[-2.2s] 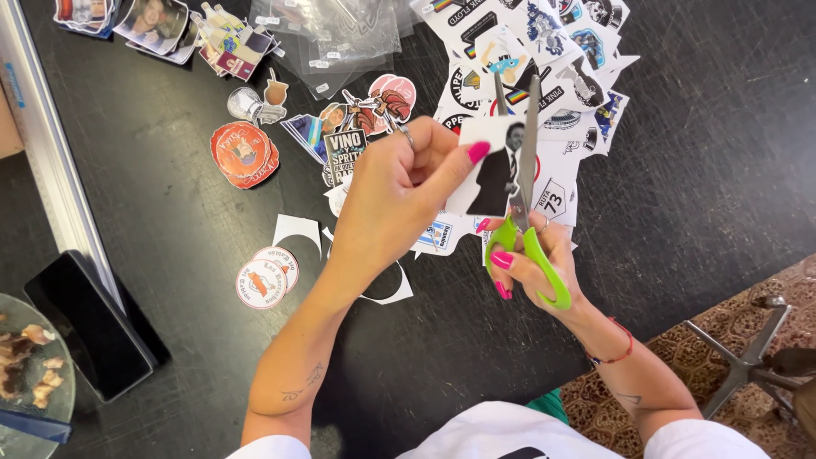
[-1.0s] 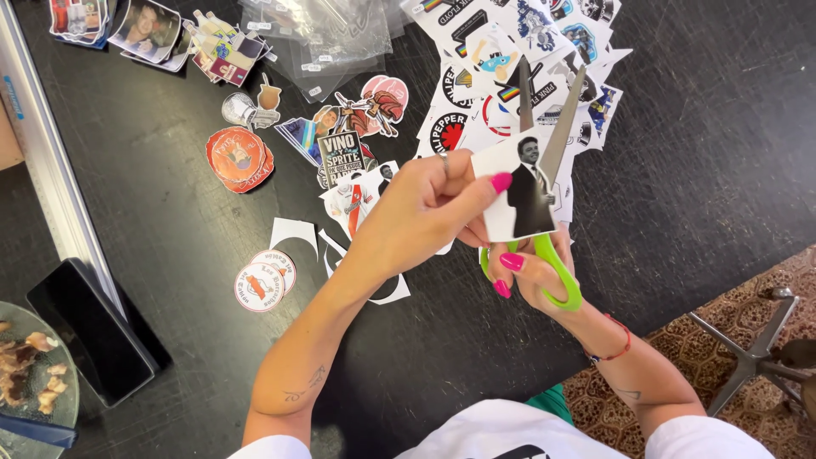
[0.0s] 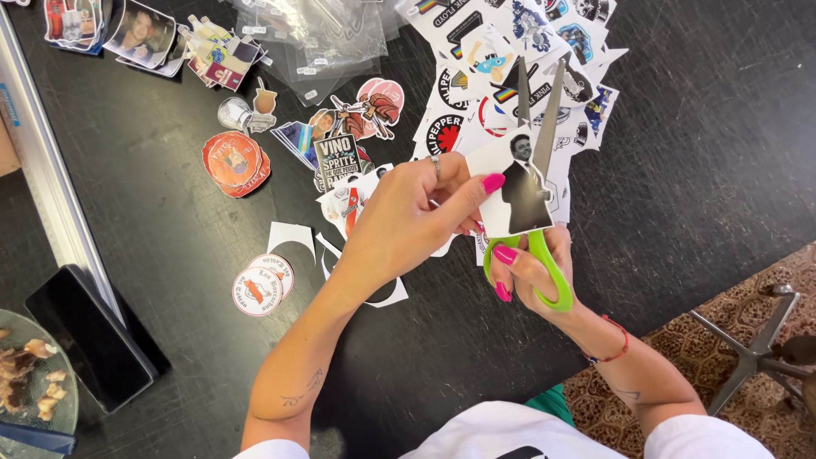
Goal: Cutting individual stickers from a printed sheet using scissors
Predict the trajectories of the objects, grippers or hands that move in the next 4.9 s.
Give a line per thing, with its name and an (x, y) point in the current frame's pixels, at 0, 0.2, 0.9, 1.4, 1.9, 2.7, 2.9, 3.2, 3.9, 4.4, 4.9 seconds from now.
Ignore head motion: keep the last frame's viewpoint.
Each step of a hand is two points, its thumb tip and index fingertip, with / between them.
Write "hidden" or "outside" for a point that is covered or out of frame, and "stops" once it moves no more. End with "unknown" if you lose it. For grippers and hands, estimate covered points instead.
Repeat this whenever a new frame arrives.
green-handled scissors: (529, 217) (528, 218) (528, 217) (534, 216) (532, 214) (519, 217) (514, 220) (508, 223) (496, 234) (488, 238) (487, 235)
man-in-suit sticker: (520, 189) (514, 187) (512, 187) (511, 201) (504, 196) (476, 189) (461, 190) (448, 191) (429, 189) (410, 186) (405, 180)
left hand: (491, 181)/(461, 223) (482, 177)/(446, 212) (483, 177)/(442, 214) (488, 185)/(434, 215) (480, 179)/(438, 209) (463, 160)/(440, 198) (458, 155)/(438, 193) (449, 153)/(430, 190) (431, 145)/(415, 174) (414, 150)/(404, 175) (424, 134)/(397, 114)
right hand: (495, 248)/(515, 285) (494, 245)/(487, 247) (494, 242)/(502, 254) (492, 247)/(498, 253) (499, 250)/(502, 232) (501, 260)/(489, 239) (496, 261)/(486, 243) (489, 264)/(479, 248) (479, 274)/(470, 258) (473, 278)/(465, 265) (476, 277)/(464, 263)

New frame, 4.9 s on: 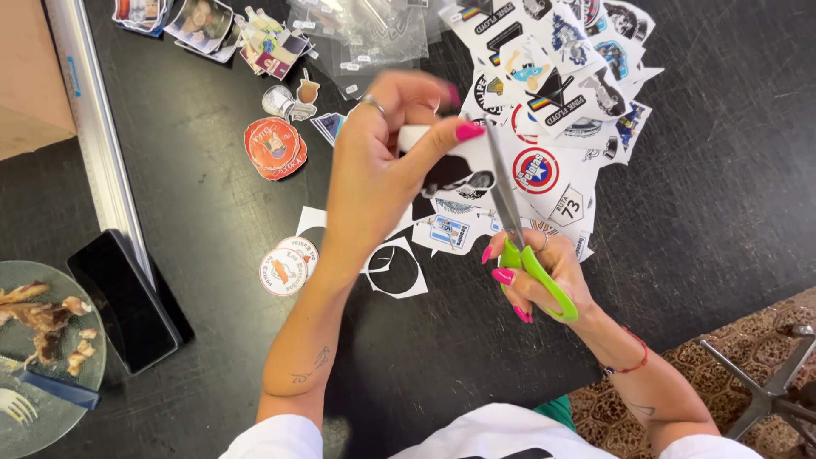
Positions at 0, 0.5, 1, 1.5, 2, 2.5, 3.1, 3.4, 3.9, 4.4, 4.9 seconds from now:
green-handled scissors: (514, 233) (550, 219) (556, 220) (548, 223) (529, 230) (524, 234) (521, 237) (521, 235) (528, 235) (541, 231) (553, 228)
man-in-suit sticker: (449, 166) (512, 127) (527, 144) (517, 139) (508, 138) (502, 137) (500, 135) (500, 135) (514, 151) (531, 151) (539, 156)
left hand: (473, 122)/(448, 103) (515, 141)/(505, 169) (523, 156)/(498, 188) (516, 152)/(471, 199) (498, 146)/(460, 179) (496, 144)/(455, 182) (490, 144)/(460, 177) (493, 146)/(463, 179) (515, 163)/(467, 191) (532, 167)/(481, 195) (538, 179)/(496, 205)
right hand: (500, 273)/(489, 259) (517, 254)/(513, 237) (524, 256)/(519, 230) (522, 262)/(512, 241) (503, 270)/(498, 253) (499, 274)/(494, 256) (498, 276)/(490, 260) (498, 277)/(490, 261) (501, 278)/(496, 255) (511, 275)/(502, 249) (524, 270)/(515, 241)

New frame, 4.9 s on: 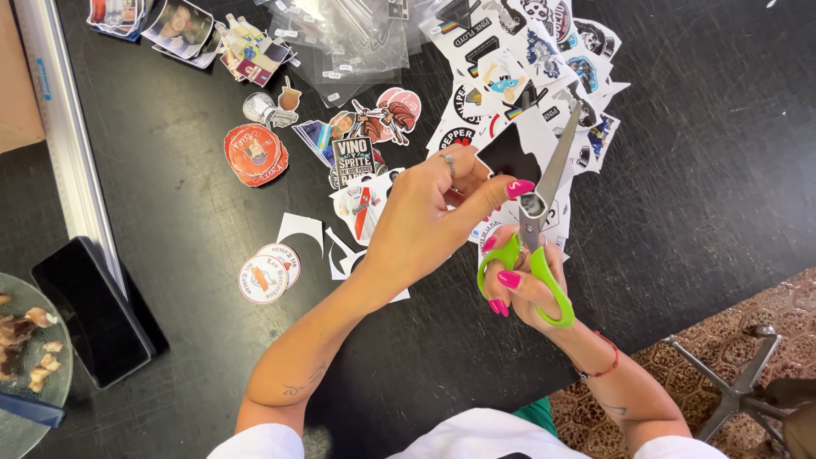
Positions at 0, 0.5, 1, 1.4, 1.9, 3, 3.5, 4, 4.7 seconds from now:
green-handled scissors: (529, 231) (542, 227) (537, 228) (532, 228) (524, 233) (525, 232) (525, 229) (523, 233) (513, 238)
man-in-suit sticker: (514, 161) (526, 168) (517, 161) (510, 157) (504, 151) (512, 172) (512, 170) (507, 170) (489, 173)
left hand: (514, 183)/(474, 208) (531, 192)/(451, 201) (520, 188)/(452, 199) (519, 177)/(491, 200) (506, 165)/(483, 190) (509, 183)/(480, 211) (510, 179)/(480, 208) (498, 173)/(480, 198) (487, 157)/(479, 175)
right hand: (502, 272)/(493, 244) (511, 259)/(502, 237) (506, 262)/(499, 244) (503, 264)/(495, 248) (496, 268)/(491, 253) (501, 271)/(487, 245) (499, 263)/(490, 245) (495, 270)/(490, 253) (491, 276)/(482, 261)

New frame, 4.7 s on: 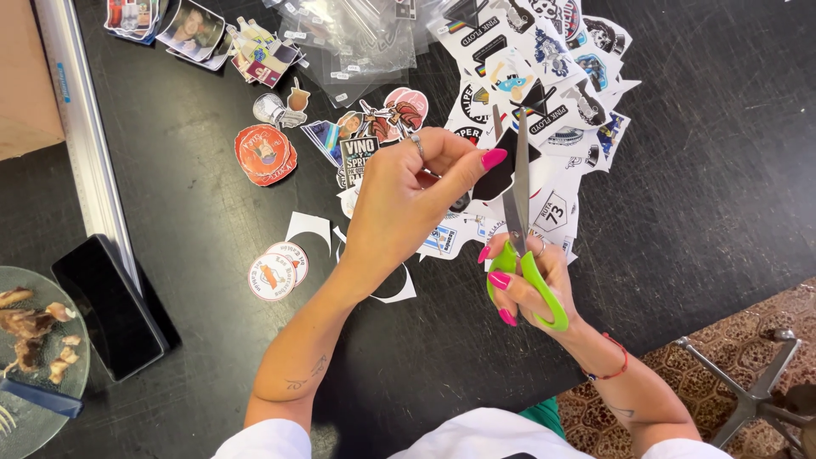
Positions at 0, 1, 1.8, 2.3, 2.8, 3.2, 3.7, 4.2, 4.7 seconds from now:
green-handled scissors: (518, 237) (524, 238) (537, 237) (537, 238) (535, 237) (531, 234) (529, 232) (530, 233) (515, 308)
man-in-suit sticker: (492, 172) (504, 191) (522, 196) (523, 198) (528, 199) (522, 199) (521, 197) (507, 243) (470, 375)
left hand: (489, 156)/(482, 173) (497, 179)/(477, 206) (516, 199)/(486, 227) (524, 198)/(505, 206) (510, 187)/(503, 197) (507, 183)/(500, 196) (504, 182)/(497, 195) (492, 231)/(490, 237) (463, 350)/(463, 358)
right hand: (495, 275)/(487, 260) (500, 281)/(489, 256) (507, 272)/(500, 252) (506, 271)/(492, 246) (506, 268)/(492, 246) (504, 266)/(491, 246) (501, 264)/(490, 248) (512, 259)/(536, 283) (498, 360)/(484, 307)

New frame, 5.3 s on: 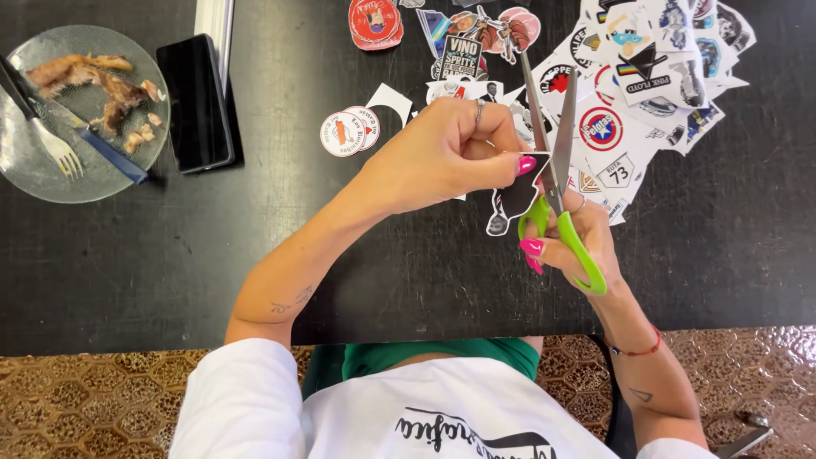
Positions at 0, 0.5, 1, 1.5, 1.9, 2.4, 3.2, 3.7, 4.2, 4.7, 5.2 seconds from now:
green-handled scissors: (553, 200) (537, 196) (537, 198) (541, 202) (537, 204) (534, 204) (565, 162) (545, 133) (519, 141) (533, 148) (528, 160)
man-in-suit sticker: (516, 191) (489, 188) (484, 189) (483, 186) (474, 186) (471, 188) (398, 161) (368, 150) stops
sheet with red-and-white jersey sticker: (464, 92) (464, 92) (464, 92) (464, 92) (464, 92) (464, 92) (461, 109) (446, 54) (464, 31) outside (517, 68)
left hand: (512, 166)/(513, 175) (483, 166)/(484, 175) (482, 166)/(486, 172) (488, 160)/(496, 167) (476, 161)/(487, 164) (477, 165)/(485, 165) (455, 113)/(438, 81) (422, 44)/(430, 28) (442, 17)/(427, 26) outside/(431, 11) (491, 60)/(480, 77)
right hand: (527, 243)/(521, 205) (516, 248)/(503, 210) (517, 249)/(505, 212) (525, 252)/(510, 216) (523, 253)/(509, 221) (521, 252)/(508, 220) (587, 202)/(533, 171) (535, 169)/(512, 143) (506, 175)/(490, 153) (508, 193)/(506, 150) (492, 197)/(500, 160)

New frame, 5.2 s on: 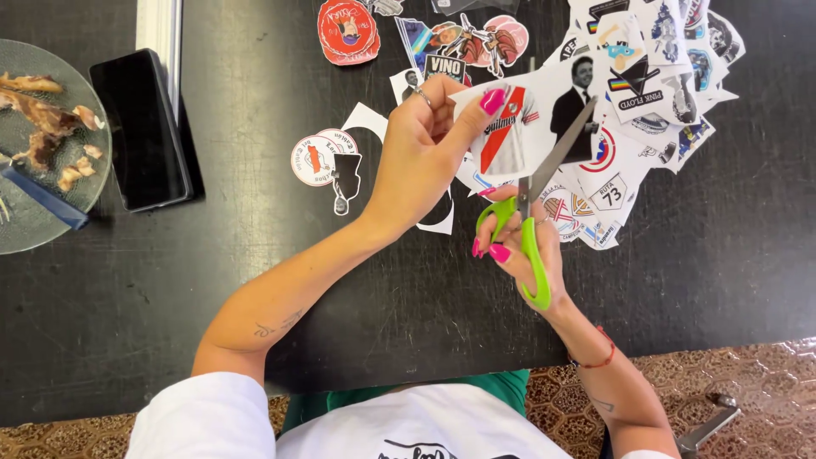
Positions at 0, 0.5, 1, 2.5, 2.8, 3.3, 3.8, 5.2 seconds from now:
green-handled scissors: (527, 204) (526, 203) (523, 201) (546, 197) (534, 202) (539, 207) (542, 209) (548, 209)
sheet with red-and-white jersey sticker: (523, 125) (514, 122) (503, 121) (514, 146) (516, 155) (528, 161) (525, 160) (526, 170)
left hand: (488, 105)/(474, 122) (492, 103)/(469, 126) (492, 99)/(468, 124) (503, 145)/(490, 150) (501, 150)/(493, 155) (510, 158)/(501, 167) (510, 154)/(503, 161) (516, 166)/(506, 171)
right hand: (488, 246)/(494, 201) (492, 234)/(492, 210) (487, 231)/(489, 217) (522, 240)/(516, 191) (510, 246)/(507, 199) (514, 243)/(510, 212) (512, 240)/(503, 220) (515, 240)/(509, 223)

